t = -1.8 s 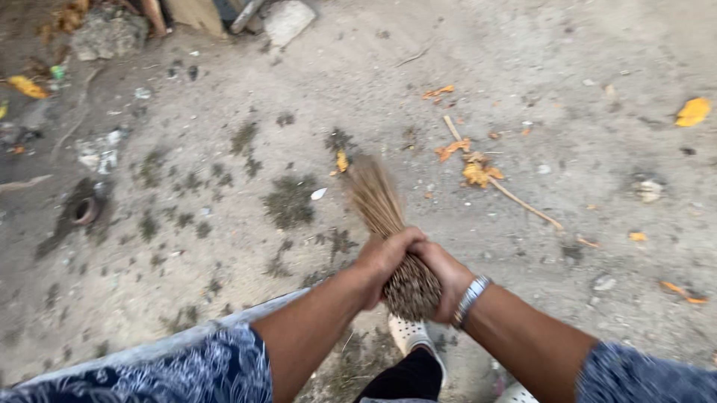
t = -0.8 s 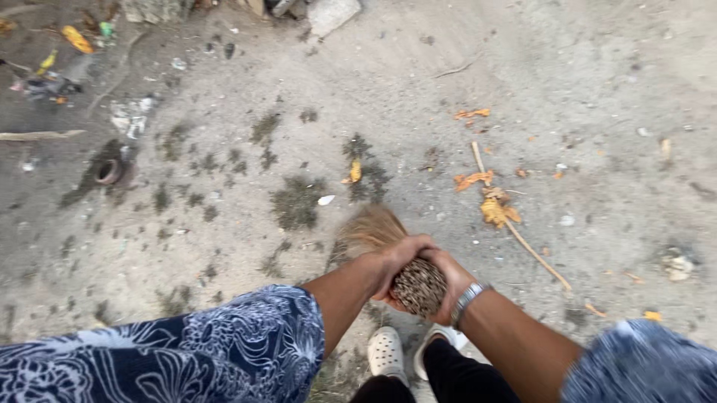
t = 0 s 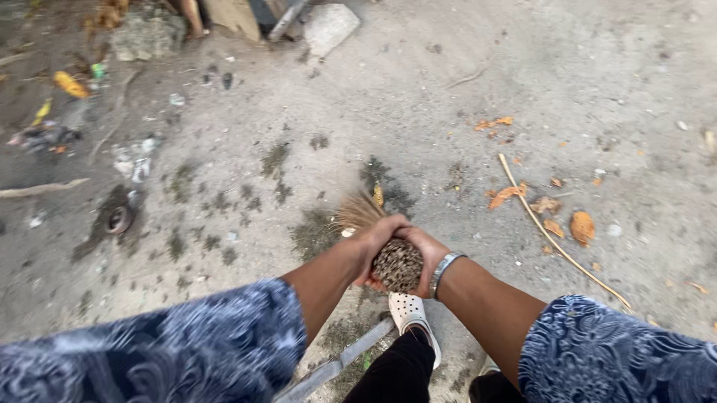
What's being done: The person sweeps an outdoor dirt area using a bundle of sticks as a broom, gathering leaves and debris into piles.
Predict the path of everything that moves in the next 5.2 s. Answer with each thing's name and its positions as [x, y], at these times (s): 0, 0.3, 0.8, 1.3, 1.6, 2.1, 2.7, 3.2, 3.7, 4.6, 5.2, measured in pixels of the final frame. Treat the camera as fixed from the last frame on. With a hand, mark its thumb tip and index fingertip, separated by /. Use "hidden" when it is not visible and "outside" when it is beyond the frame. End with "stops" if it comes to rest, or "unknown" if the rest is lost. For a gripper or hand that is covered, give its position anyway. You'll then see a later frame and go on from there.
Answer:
stick bundle broom: [381, 241] [446, 247] [421, 229] [413, 216] [449, 237] [493, 283] [470, 270] [472, 253] [493, 178] [528, 79] [558, 65]
left hand: [409, 219]/[411, 248] [473, 240]/[469, 264] [463, 218]/[458, 246] [444, 208]/[440, 230] [494, 235]/[479, 261] [536, 306]/[507, 320] [503, 286]/[480, 297] [502, 269]/[471, 277] [521, 205]/[491, 209] [540, 85]/[510, 88] [579, 63]/[543, 77]
right hand: [391, 228]/[372, 251] [456, 241]/[428, 247] [439, 222]/[414, 234] [427, 218]/[398, 227] [467, 233]/[440, 226] [508, 286]/[480, 277] [471, 269]/[449, 259] [481, 262]/[465, 240] [502, 186]/[489, 171] [534, 96]/[531, 83] [566, 79]/[566, 67]

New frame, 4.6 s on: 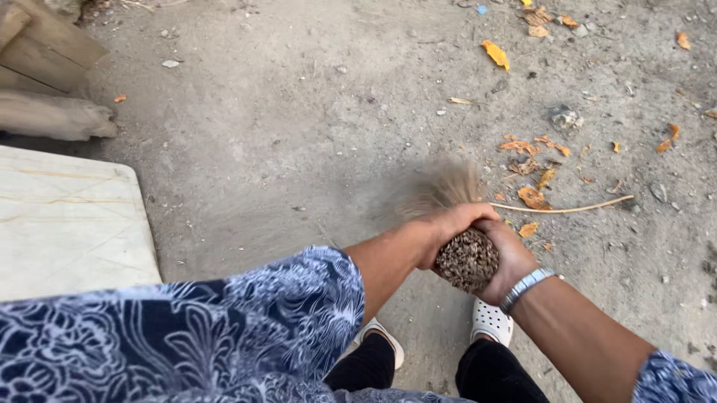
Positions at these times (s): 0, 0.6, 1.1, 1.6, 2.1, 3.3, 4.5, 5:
stick bundle broom: [459, 229] [434, 206] [362, 162] [366, 154] [445, 163] [540, 261] [601, 222] [604, 203]
left hand: [503, 216]/[500, 245] [466, 188]/[465, 216] [400, 143]/[398, 171] [389, 146]/[386, 168] [464, 169]/[448, 179] [579, 270]/[562, 309] [703, 208]/[698, 283] outside
right hand: [469, 217]/[450, 224] [440, 192]/[418, 197] [380, 152]/[360, 163] [377, 161]/[356, 168] [442, 169]/[418, 169] [632, 234]/[561, 260] unknown

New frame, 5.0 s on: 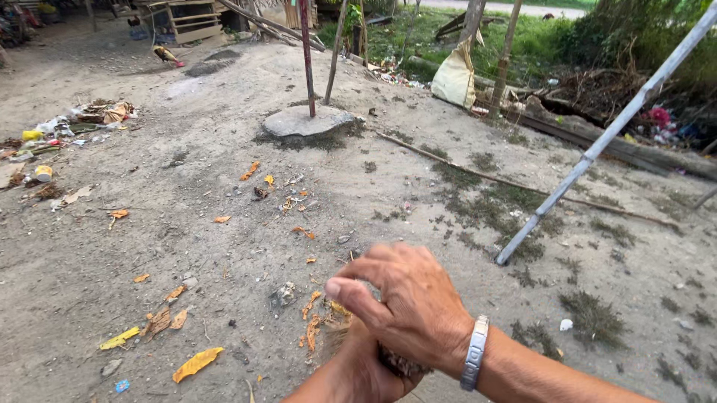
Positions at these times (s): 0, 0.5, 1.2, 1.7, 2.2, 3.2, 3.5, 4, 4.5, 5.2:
stick bundle broom: [379, 347] [362, 336] [449, 283] [472, 259] [471, 281] [487, 288] [490, 283] [468, 307] [378, 272] [373, 285]
long thin twig: [374, 282] [374, 282] [374, 282] [374, 282] [374, 282] [374, 282] [374, 282] [374, 282] [322, 251] [252, 323]
left hand: [381, 294]/[422, 307] [398, 277]/[429, 288] [437, 239]/[466, 251] [460, 235]/[481, 237] [485, 232]/[509, 241] [493, 252]/[512, 266] [482, 258]/[466, 272] [477, 277]/[483, 315] [390, 260]/[388, 277] [378, 266]/[374, 281]
right hand: [329, 271]/[330, 236] [343, 289]/[344, 262] [433, 204]/[425, 190] [521, 132]/[493, 135] [478, 211]/[472, 185] [498, 220]/[480, 208] [498, 251]/[478, 285] [458, 289]/[446, 299] [379, 272]/[369, 285] [369, 282]/[354, 291]

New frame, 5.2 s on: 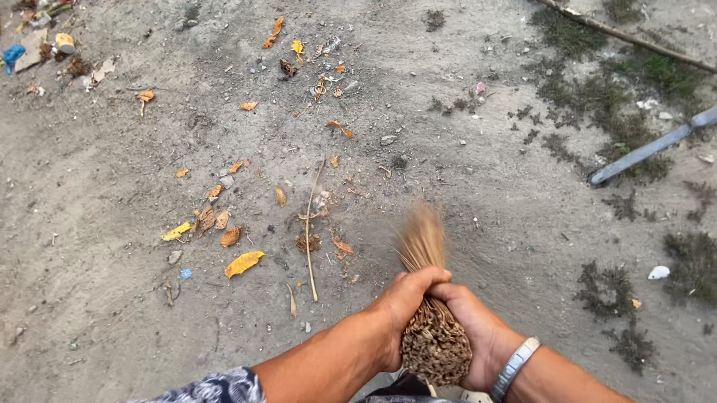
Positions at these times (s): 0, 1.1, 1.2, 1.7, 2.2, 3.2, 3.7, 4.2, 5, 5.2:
stick bundle broom: [430, 300] [505, 276] [574, 300] outside [667, 302] [406, 151] [383, 108] [374, 127] [352, 181] [305, 144]
long thin twig: [308, 229] [308, 229] [308, 229] [308, 229] [308, 229] [308, 229] [308, 229] [308, 229] [308, 229] [244, 179]
left hand: [441, 273]/[433, 292] [543, 270]/[490, 264] [616, 293]/[577, 287] outside [709, 289]/[657, 289] [404, 131]/[418, 148] [377, 87]/[393, 101] [362, 99]/[377, 115] [329, 163]/[360, 158] [299, 125]/[323, 130]
right hand: [425, 290]/[401, 306] [512, 279]/[488, 298] [577, 299]/[561, 299] outside [667, 304]/[640, 311] [390, 149]/[385, 165] [365, 106]/[359, 120] [362, 114]/[371, 127] [332, 171]/[345, 186] [298, 145]/[304, 157]

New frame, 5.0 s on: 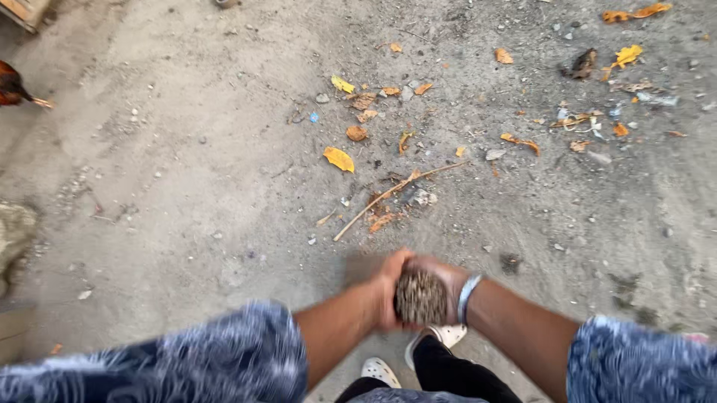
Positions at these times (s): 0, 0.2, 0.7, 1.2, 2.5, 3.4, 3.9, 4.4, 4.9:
stick bundle broom: [403, 287] [415, 216] [306, 283] [276, 223] [327, 60] [281, 38] [317, 20] [300, 6] outside
long thin twig: [392, 190] [343, 181] outside stops
large yellow leaf: [339, 159] [339, 159] [339, 159] [339, 159] [429, 49] outside stops
left hand: [413, 249]/[438, 280] [432, 199]/[445, 224] [327, 248]/[343, 275] [285, 201]/[301, 217] [328, 48]/[339, 69] [277, 24]/[290, 42] [333, 4]/[335, 23] outside/[317, 4] outside
right hand: [404, 259]/[392, 283] [410, 209]/[400, 223] [312, 260]/[302, 277] [275, 221]/[259, 237] [322, 65]/[321, 65] [278, 46]/[276, 47] [326, 14]/[314, 20] [307, 7]/[294, 14] outside

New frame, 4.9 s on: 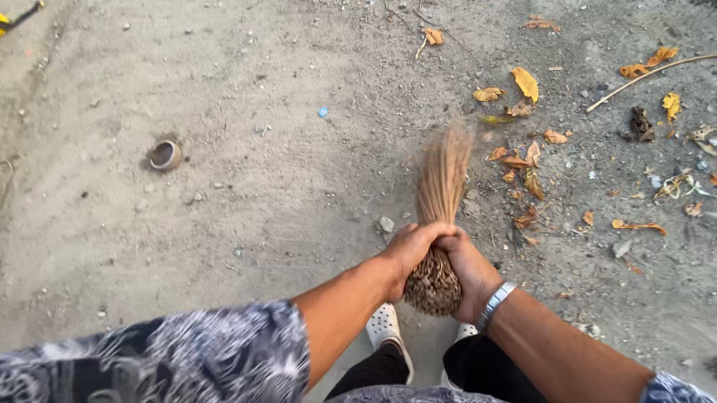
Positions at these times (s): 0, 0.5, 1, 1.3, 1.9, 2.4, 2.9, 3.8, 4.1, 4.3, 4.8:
stick bundle broom: [437, 229] [467, 208] [448, 165] [432, 74] [382, 57] [430, 74] [471, 109] [564, 210] [640, 233] outside outside
left hand: [451, 227]/[458, 240] [497, 193]/[502, 224] [479, 143]/[481, 173] [442, 65]/[439, 86] [408, 43]/[408, 74] [452, 52]/[442, 83] [491, 101]/[478, 120] [615, 216]/[575, 237] outside/[651, 270] outside outside
right hand: [437, 237]/[423, 235] [469, 202]/[454, 214] [463, 156]/[451, 170] [429, 86]/[434, 74] [388, 53]/[374, 59] [430, 59]/[412, 55] [471, 112]/[453, 100] [567, 205]/[537, 193] [678, 227]/[629, 222] outside unknown

